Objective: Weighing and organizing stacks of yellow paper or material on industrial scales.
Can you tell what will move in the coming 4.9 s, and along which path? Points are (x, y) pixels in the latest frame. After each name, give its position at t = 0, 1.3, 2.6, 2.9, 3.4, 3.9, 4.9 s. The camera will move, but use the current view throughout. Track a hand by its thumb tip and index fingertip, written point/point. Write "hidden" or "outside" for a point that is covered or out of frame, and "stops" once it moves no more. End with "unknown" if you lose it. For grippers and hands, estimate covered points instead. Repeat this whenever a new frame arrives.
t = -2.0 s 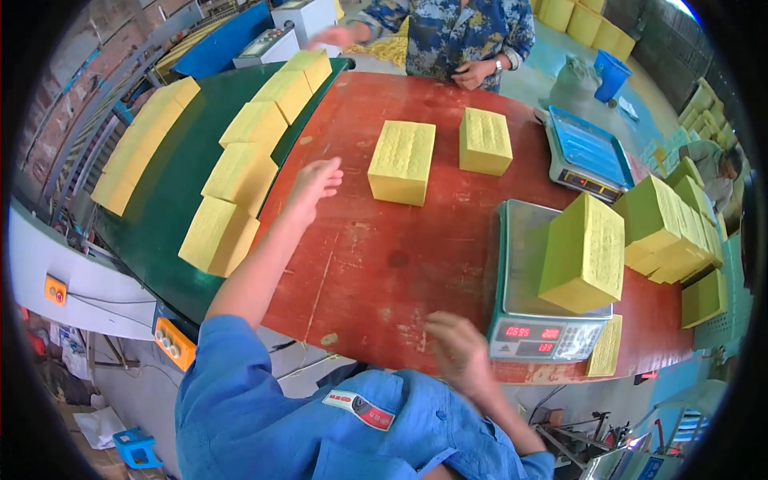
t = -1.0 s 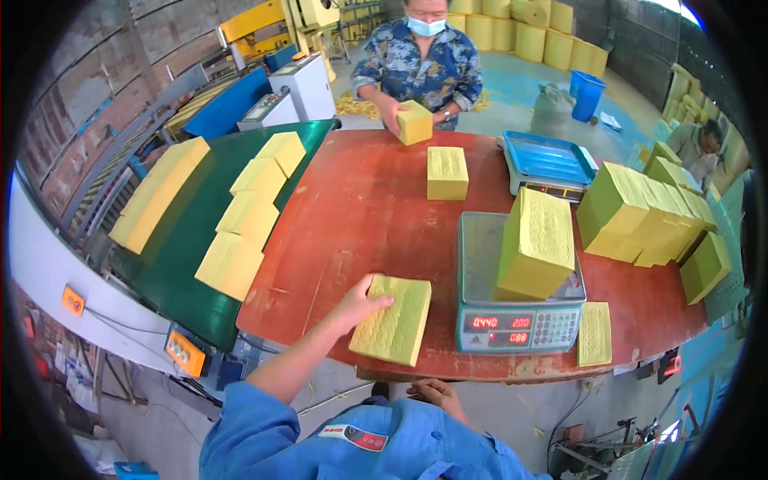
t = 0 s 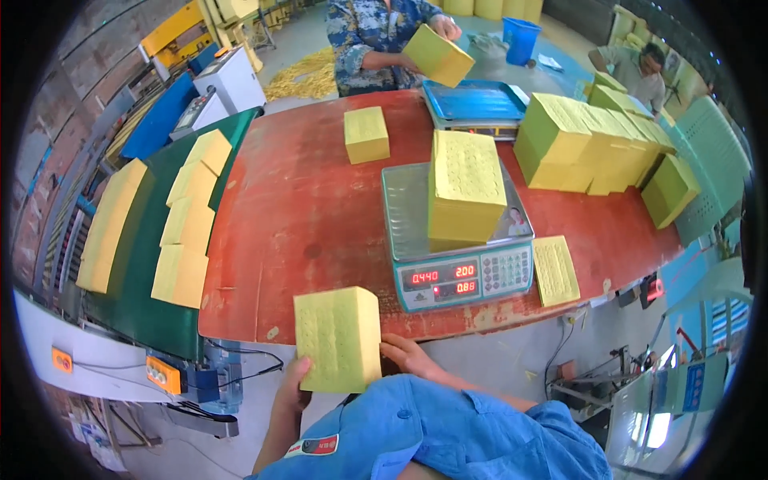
thick yellow paper stack: (338, 340) (467, 139) (459, 128) (468, 138) stops
left hand: (306, 359)/(321, 340) (435, 123)/(431, 138) (412, 156)/(403, 152) (369, 290)/(382, 303) (323, 383)/(331, 387) (327, 391)/(333, 393) (545, 300)/(552, 285)
right hand: (382, 344)/(372, 338) (499, 158)/(485, 151) (501, 151)/(479, 148) (540, 276)/(527, 273) (485, 365)/(475, 362) (473, 375)/(464, 373) (578, 341)/(571, 338)

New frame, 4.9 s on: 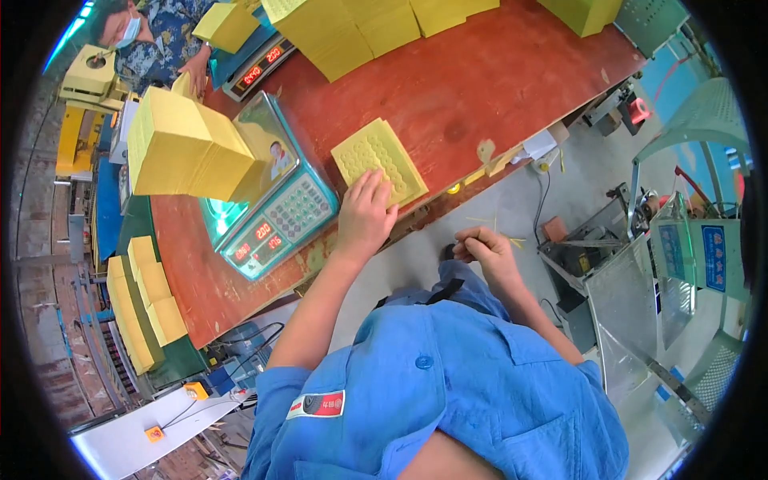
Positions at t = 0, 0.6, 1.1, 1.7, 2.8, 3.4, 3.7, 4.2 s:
thin bunch of yellow sheets: (376, 163) (417, 215) (206, 170) (164, 107) hidden hidden (156, 118) (162, 114)
left hand: (392, 207)/(387, 188) (418, 260)/(406, 242) (177, 226)/(192, 227) (139, 139)/(148, 151) (291, 316)/(305, 327) (290, 300)/(304, 313) (237, 287)/(254, 296) (127, 169)/(144, 139)
right hand: (468, 242)/(457, 239) (445, 230)/(437, 220) (238, 156)/(223, 131) (168, 93)/(172, 72) (381, 236)/(372, 237) (401, 239)/(391, 239) (359, 215)/(350, 218) (219, 88)/(226, 79)

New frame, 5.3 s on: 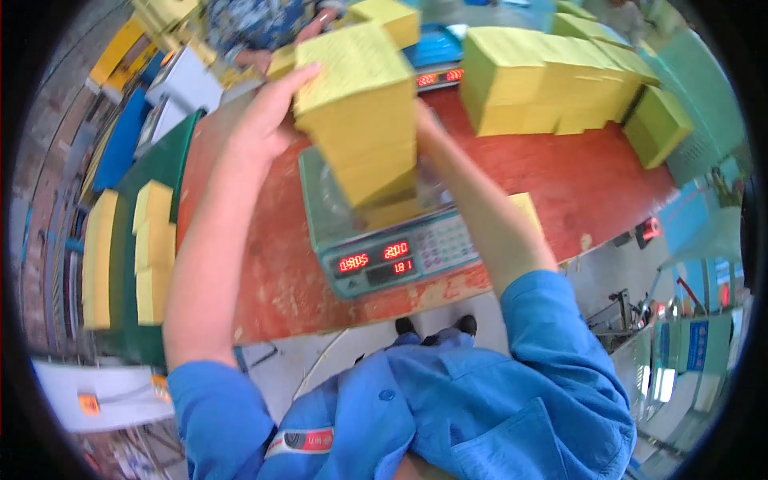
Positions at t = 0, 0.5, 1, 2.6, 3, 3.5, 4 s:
thick yellow paper stack: (356, 94) (341, 148) (356, 172) (642, 118) stops
thick yellow paper stack: (374, 172) (373, 228) (407, 219) (626, 144) stops
thin bunch of yellow sheets: (350, 62) (318, 129) (314, 144) (655, 104) (655, 104) hidden hidden
left hand: (312, 70)/(322, 71) (299, 125)/(317, 131) (284, 150)/(316, 150) (650, 117)/(628, 117) (712, 199)/(719, 182) (645, 362)/(669, 333) (295, 455)/(271, 436)
right hand: (391, 90)/(373, 105) (441, 209)/(435, 194) (422, 235)/(402, 236) (626, 191)/(627, 185) (624, 190)/(621, 185) (424, 340)/(415, 340) (333, 415)/(327, 416)

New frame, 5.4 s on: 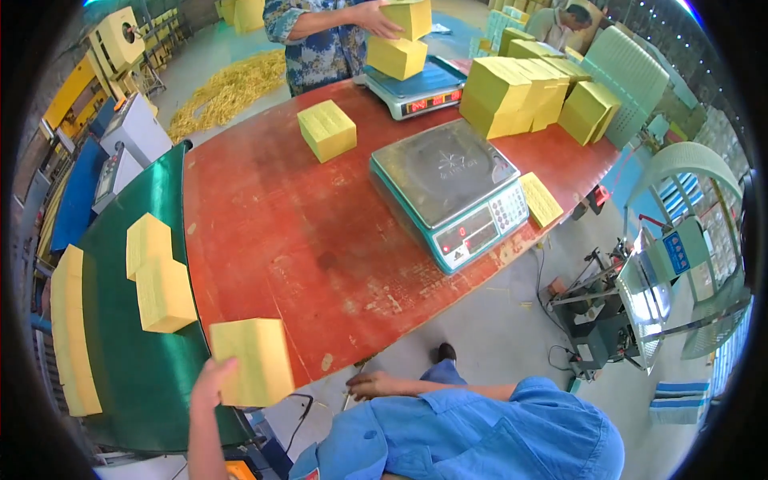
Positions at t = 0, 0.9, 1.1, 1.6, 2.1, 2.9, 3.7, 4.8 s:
thick yellow paper stack: (252, 361) (394, 327) (425, 228) (443, 144) (447, 151) (450, 157) stops
thick yellow paper stack: (166, 295) (166, 295) (166, 295) (166, 295) (166, 295) (170, 302) (313, 291) (371, 341)
left hand: (232, 364)/(236, 353) (390, 346)/(362, 330) (410, 260)/(393, 243) (431, 162)/(439, 157) (477, 179)/(467, 164) (138, 302)/(145, 296) (298, 293)/(303, 276) (365, 388)/(365, 360)
right hand: (353, 396)/(347, 392) (453, 306)/(428, 311) (488, 220)/(475, 202) (457, 116)/(441, 112) (443, 140)/(429, 129) (367, 328)/(356, 322) (376, 299)/(366, 281) (397, 327)/(399, 310)

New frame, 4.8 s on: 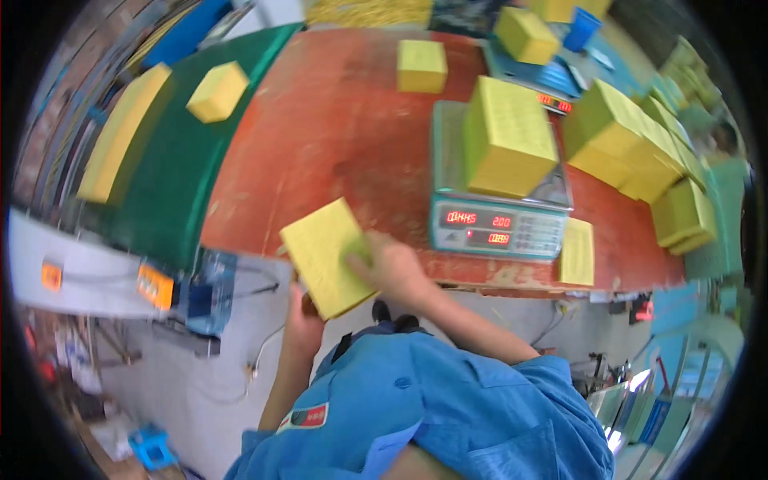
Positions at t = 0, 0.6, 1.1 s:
thick yellow paper stack: (331, 258) (333, 258) (549, 73)
left hand: (290, 287)/(312, 268) (294, 276)/(306, 257) (492, 39)/(496, 50)
right hand: (352, 258)/(368, 247) (364, 256)/(370, 234) (564, 85)/(542, 83)

